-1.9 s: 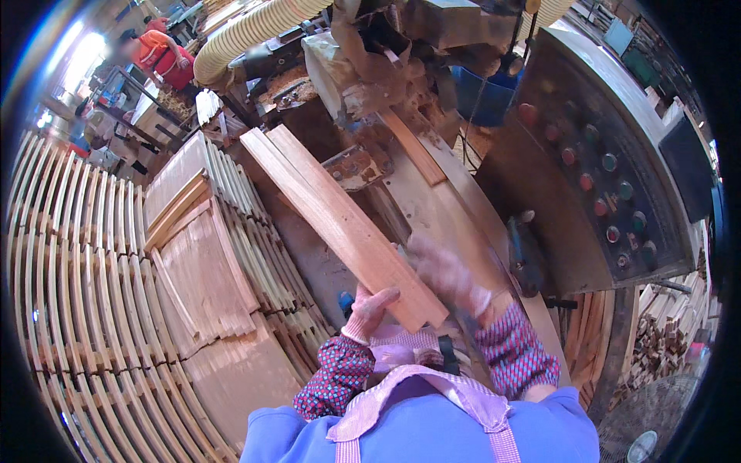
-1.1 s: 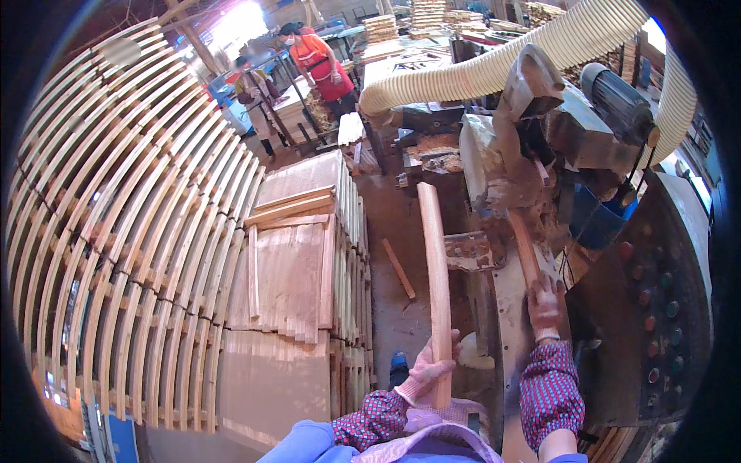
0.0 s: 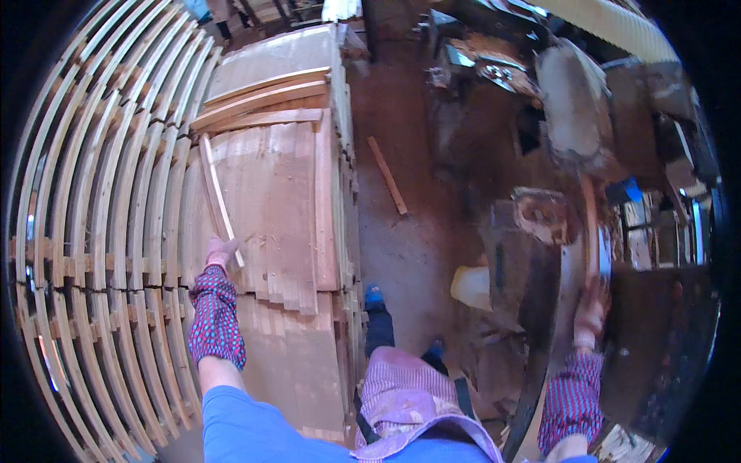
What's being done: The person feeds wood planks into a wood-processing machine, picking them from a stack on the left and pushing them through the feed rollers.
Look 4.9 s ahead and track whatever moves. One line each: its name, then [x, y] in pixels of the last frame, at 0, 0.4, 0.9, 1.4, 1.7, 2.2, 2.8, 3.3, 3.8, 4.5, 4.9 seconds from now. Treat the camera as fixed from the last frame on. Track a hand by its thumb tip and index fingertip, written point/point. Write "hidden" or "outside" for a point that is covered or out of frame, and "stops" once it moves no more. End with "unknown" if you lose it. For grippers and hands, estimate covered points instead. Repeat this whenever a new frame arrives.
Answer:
wooden plank: [591, 237] [611, 234] hidden hidden hidden hidden hidden hidden hidden hidden hidden
wooden plank: [220, 199] [441, 275] [583, 287] [590, 217] hidden hidden hidden hidden hidden hidden hidden
wooden plank: [388, 175] [388, 175] [388, 175] [388, 175] [388, 175] [383, 167] [348, 46] [260, 66] [252, 71] [226, 73] [367, 65]
bundle of wooden planks: [261, 102] [261, 102] [261, 102] [261, 102] [261, 102] [261, 102] [261, 102] [251, 103] [242, 97] [249, 92] [386, 92]
left hand: [235, 239]/[223, 240] [452, 356]/[450, 328] [376, 289]/[365, 271] [281, 173]/[258, 166] [263, 146]/[247, 138] [270, 152]/[258, 138] [280, 159]/[258, 147] [284, 107]/[265, 128] [269, 104]/[267, 119] [273, 162]/[306, 150] [378, 193]/[431, 182]
right hand: [587, 290]/[598, 273] [465, 382]/[483, 335] [556, 362]/[573, 349] [488, 290]/[492, 275] [413, 226]/[420, 224] [395, 210]/[402, 206] [372, 106]/[375, 92] [302, 79]/[308, 78] [288, 107]/[295, 111] [298, 158]/[317, 143] [435, 257]/[455, 204]

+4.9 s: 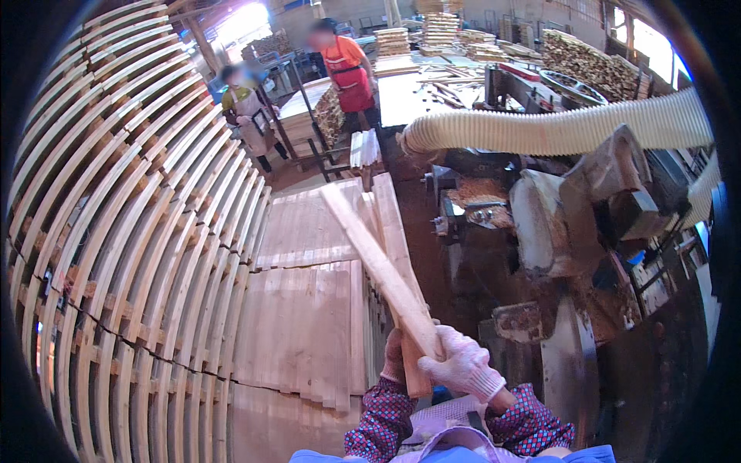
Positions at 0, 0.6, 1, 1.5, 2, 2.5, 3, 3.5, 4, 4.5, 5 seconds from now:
wooden plank: [380, 269] [517, 374] [582, 406] [586, 349] [585, 318] hidden hidden hidden hidden hidden hidden
bundle of wooden planks: [396, 266] [492, 360] [514, 376] [504, 374] [508, 362] [495, 371] [498, 356] [515, 355] [525, 371] [516, 364] [521, 367]
wooden plank: hidden hidden hidden hidden hidden [555, 396] [576, 343] [589, 319] hidden hidden hidden
wooden plank: hidden hidden hidden hidden hidden hidden hidden hidden [577, 397] [574, 323] hidden
left hand: [394, 326]/[428, 317] [472, 393]/[495, 391] [489, 406]/[510, 399] [490, 414]/[502, 407] [498, 410]/[494, 398] [496, 415]/[496, 403] [500, 420]/[494, 402] [516, 407]/[506, 392] [516, 410]/[516, 402] [503, 400]/[513, 396] [520, 398]/[520, 389]
right hand: [423, 360]/[436, 330] [495, 432]/[510, 408] outside/[547, 445] [564, 399]/[574, 384] [504, 441]/[525, 411] [546, 459]/[565, 438] [563, 399]/[573, 378] [513, 430]/[533, 393] [551, 450]/[566, 432] [526, 403]/[528, 384] [548, 452]/[561, 435]

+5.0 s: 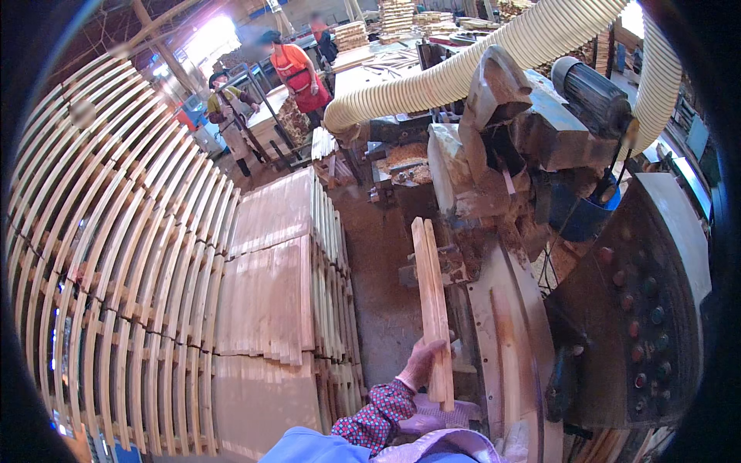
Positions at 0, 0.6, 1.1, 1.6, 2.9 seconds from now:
wooden plank: [509, 353] [501, 255] hidden hidden hidden
wooden plank: hidden hidden [512, 335] [501, 258] hidden
left hand: [443, 341]/[449, 335] [450, 341]/[449, 335] [459, 347]/[454, 331] [460, 338]/[453, 319] [318, 443]/[285, 429]
right hand: [502, 409]/[514, 389] [460, 355]/[459, 337] [506, 402]/[516, 381] [481, 325]/[478, 309] [450, 406]/[453, 391]

